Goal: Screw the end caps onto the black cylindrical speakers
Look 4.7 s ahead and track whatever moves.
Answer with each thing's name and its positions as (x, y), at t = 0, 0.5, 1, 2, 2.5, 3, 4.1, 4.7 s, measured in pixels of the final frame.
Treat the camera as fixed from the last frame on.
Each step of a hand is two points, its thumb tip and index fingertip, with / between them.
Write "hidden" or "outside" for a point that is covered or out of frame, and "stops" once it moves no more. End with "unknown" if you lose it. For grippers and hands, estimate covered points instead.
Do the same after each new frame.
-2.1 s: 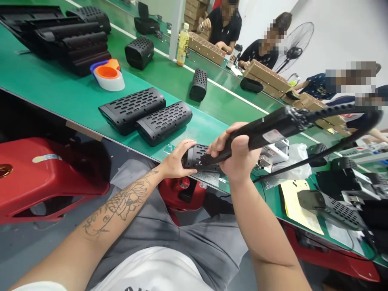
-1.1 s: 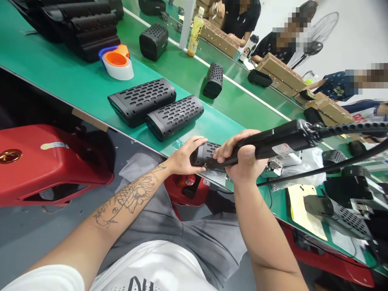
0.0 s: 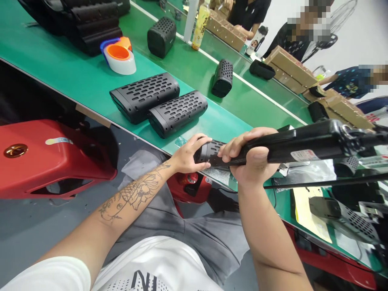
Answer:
black electric screwdriver: (288, 146) (297, 145) (291, 143) (267, 140) outside (355, 166) outside (336, 172)
black perforated cylindrical speaker: (215, 154) (217, 153) (217, 153) (212, 157) (259, 130) (272, 105) (300, 120) (300, 120)
black perforated cylindrical speaker: (222, 78) (222, 78) (222, 78) (222, 78) (222, 78) (222, 78) (246, 164) (246, 160)
left hand: (210, 168)/(213, 140) (210, 166)/(213, 143) (209, 167)/(213, 143) (207, 168)/(211, 142) (225, 140)/(223, 118) (263, 114)/(257, 99) (195, 163)/(204, 136) (196, 165)/(203, 137)
right hand: (255, 151)/(246, 140) (271, 145)/(255, 139) (253, 145)/(246, 139) (221, 157)/(223, 147) (382, 143)/(350, 147) (330, 151)/(324, 158) outside/(360, 195) (310, 167)/(294, 166)

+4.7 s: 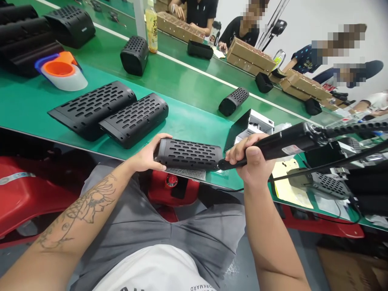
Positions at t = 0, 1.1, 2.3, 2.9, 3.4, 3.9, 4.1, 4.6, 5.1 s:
black electric screwdriver: (273, 146) (320, 133) (241, 134) (234, 135) (295, 119) (301, 138) (289, 142) (201, 128) (200, 135)
black perforated cylindrical speaker: (190, 154) (189, 154) (190, 153) (188, 153) (195, 153) (196, 153) (198, 152) (190, 152) (186, 152)
left hand: (168, 169)/(171, 138) (168, 167)/(170, 135) (175, 171)/(172, 134) (174, 170)/(172, 136) (176, 169)/(174, 137) (177, 168)/(175, 137) (179, 168)/(176, 137) stops
right hand: (247, 147)/(246, 148) (299, 115)/(293, 126) (208, 136)/(218, 137) (199, 142)/(213, 141) (278, 108)/(268, 117) (292, 123)/(281, 132) (282, 138)/(256, 131) (172, 132)/(186, 133) (159, 151)/(182, 147)

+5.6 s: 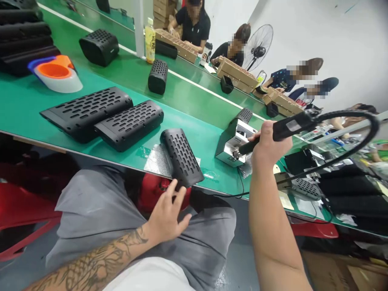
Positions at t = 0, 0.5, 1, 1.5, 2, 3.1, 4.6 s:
black electric screwdriver: (279, 132) (280, 146) (256, 147) (249, 144) (249, 145) (278, 133) (260, 145)
left hand: (186, 206)/(184, 186) (185, 170)/(192, 144) (184, 170)/(194, 144) (185, 169)/(193, 144) (185, 169)/(193, 144) (190, 166)/(189, 143) (191, 159)/(192, 163)
right hand: (271, 116)/(265, 127) (273, 135)/(267, 141) (240, 141)/(237, 146) (225, 145)/(229, 146) (223, 149)/(229, 149) (269, 120)/(265, 130) (294, 144)/(249, 137)

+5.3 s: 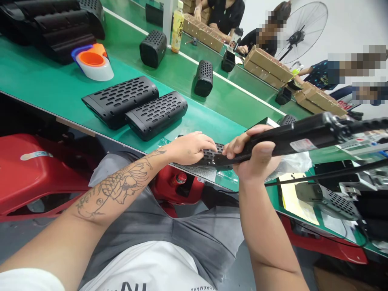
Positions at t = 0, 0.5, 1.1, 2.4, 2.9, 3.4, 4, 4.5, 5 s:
black electric screwdriver: (282, 141) (265, 139) (327, 139) (299, 141) (228, 127) (223, 130) (316, 146) (343, 161) (352, 172)
black perforated cylindrical speaker: (205, 154) (205, 157) (208, 155) (200, 155) (196, 156) (191, 157) (236, 119) (256, 99) (259, 110)
black perforated cylindrical speaker: (204, 78) (204, 78) (204, 78) (204, 78) (204, 78) (204, 78) (204, 78) (204, 78) (258, 74)
left hand: (199, 152)/(217, 157) (200, 151)/(212, 161) (200, 151)/(215, 155) (204, 151)/(204, 144) unknown
right hand: (265, 144)/(248, 138) (233, 143)/(234, 144) (305, 129)/(283, 134) (279, 143)/(250, 132) (191, 135)/(202, 135) (182, 147)/(194, 145) (305, 129)/(299, 140) (326, 153)/(316, 155) (332, 163)/(318, 163)

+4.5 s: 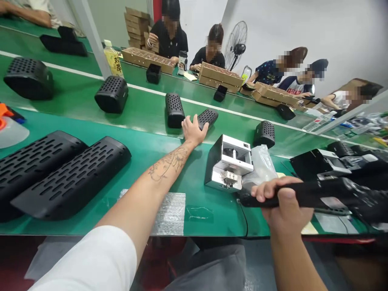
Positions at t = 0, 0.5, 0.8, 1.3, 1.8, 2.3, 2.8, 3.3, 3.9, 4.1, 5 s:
black electric screwdriver: (303, 195) (317, 234) outside (246, 220) (231, 215) (231, 221) (270, 170) (226, 282) (165, 256) (170, 247) (272, 198)
black perforated cylindrical speaker: (206, 120) (204, 139) stops
black perforated cylindrical speaker: (175, 110) (170, 116) (163, 192) (163, 197) (162, 198) (162, 197) (163, 197) (163, 196) (160, 198) (159, 197) (167, 197)
left hand: (204, 126)/(194, 114) (172, 129)/(157, 118) (131, 217)/(137, 180) (132, 231)/(136, 187) (135, 233)/(135, 186) (135, 232)/(136, 186) (134, 228)/(133, 186) (137, 227)/(136, 184) (137, 229)/(137, 184) (137, 228)/(136, 184) (140, 227)/(136, 185)
right hand: (282, 189)/(275, 185) (287, 224)/(275, 212) outside/(285, 247) (211, 217)/(221, 197) (186, 230)/(208, 203) (187, 235)/(206, 210) (248, 155)/(251, 160) unknown

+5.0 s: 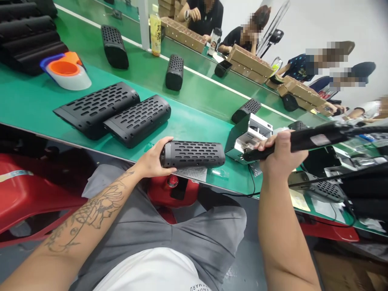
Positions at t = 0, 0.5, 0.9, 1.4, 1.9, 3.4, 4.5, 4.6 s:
black electric screwdriver: (297, 141) (215, 125) (201, 124) (196, 139) (298, 128) (260, 143) (296, 142) (272, 139)
black perforated cylindrical speaker: (193, 154) (187, 154) (184, 155) (179, 155) (191, 159) (192, 153) stops
left hand: (173, 169)/(174, 138) (176, 170)/(176, 138) (178, 170)/(178, 136) (178, 169)/(173, 139) (194, 193)/(217, 188) (189, 165)/(202, 140) (198, 148)/(193, 144) (199, 148)/(193, 144)
right hand: (288, 127)/(278, 138) (184, 131)/(190, 128) (163, 141)/(184, 137) (156, 159)/(179, 149) (286, 113)/(283, 124) (228, 147)/(235, 146) (274, 136)/(260, 137) (253, 140)/(240, 136)

